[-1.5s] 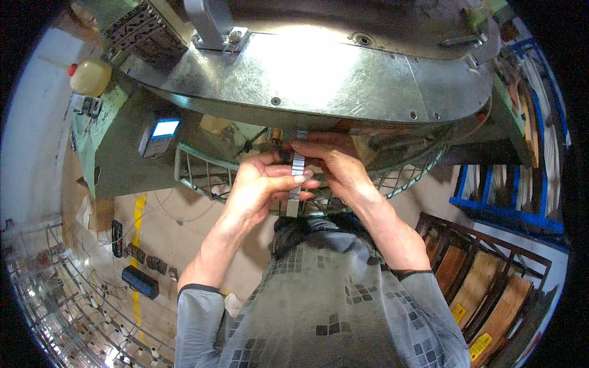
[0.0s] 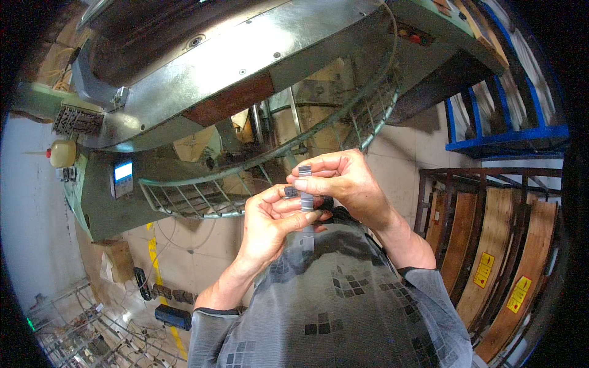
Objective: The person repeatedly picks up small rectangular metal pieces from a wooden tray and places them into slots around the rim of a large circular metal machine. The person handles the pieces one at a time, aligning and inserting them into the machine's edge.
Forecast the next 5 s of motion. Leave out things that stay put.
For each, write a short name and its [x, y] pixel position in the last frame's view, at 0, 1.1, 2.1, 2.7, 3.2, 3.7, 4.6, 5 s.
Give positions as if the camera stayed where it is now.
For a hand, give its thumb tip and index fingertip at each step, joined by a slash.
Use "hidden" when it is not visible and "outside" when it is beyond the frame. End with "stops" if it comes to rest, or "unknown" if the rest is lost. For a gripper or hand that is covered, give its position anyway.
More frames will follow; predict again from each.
stack of thin metal needles: [306, 200] [314, 197] [274, 158] [160, 28] [155, 39] [161, 9] hidden hidden
left hand: [311, 212]/[307, 191] [316, 208]/[311, 187] [285, 170]/[263, 148] [158, 29]/[151, 25] [152, 36]/[148, 34] [157, 2]/outside [153, 13]/[158, 9] [156, 12]/[161, 11]
right hand: [300, 182]/[294, 176] [319, 178]/[303, 176] [294, 179]/[284, 155] [185, 49]/[176, 46] [165, 43]/[164, 38] [170, 6]/[173, 7] [175, 5]/[180, 4] [180, 0]/outside

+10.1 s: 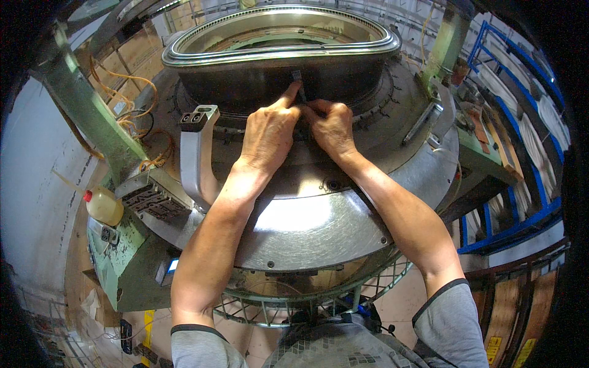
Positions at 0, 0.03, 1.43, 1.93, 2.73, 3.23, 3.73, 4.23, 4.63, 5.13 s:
stack of thin metal needles: hidden hidden hidden hidden [277, 92] [267, 92] [277, 96] [286, 112] [284, 110] [294, 117]
left hand: [283, 119]/[291, 115] [283, 120]/[291, 116] [272, 120]/[284, 115] [269, 104]/[272, 105] [267, 103]/[273, 85] [269, 97]/[269, 85] [284, 99]/[281, 89] [288, 107]/[286, 103] [287, 104]/[284, 99] [293, 114]/[292, 109]
right hand: [301, 107]/[304, 107] [302, 107]/[304, 107] [313, 130]/[314, 135] [294, 102]/[299, 102] [303, 85]/[290, 80] [294, 101]/[311, 102] [301, 109]/[312, 107] [296, 103]/[308, 113] [304, 113]/[310, 109] [296, 132]/[296, 132]

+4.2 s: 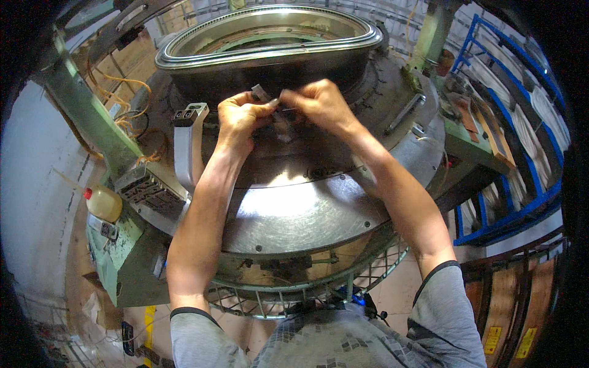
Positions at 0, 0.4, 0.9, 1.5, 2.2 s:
left hand: [273, 103]/[271, 99] [272, 100]/[269, 96] [278, 109]/[277, 104] [275, 99]/[274, 95] [270, 112]/[281, 106]
right hand: [281, 99]/[293, 108] [290, 108]/[296, 104] [282, 126]/[282, 126] [291, 104]/[288, 110] [294, 104]/[292, 101]

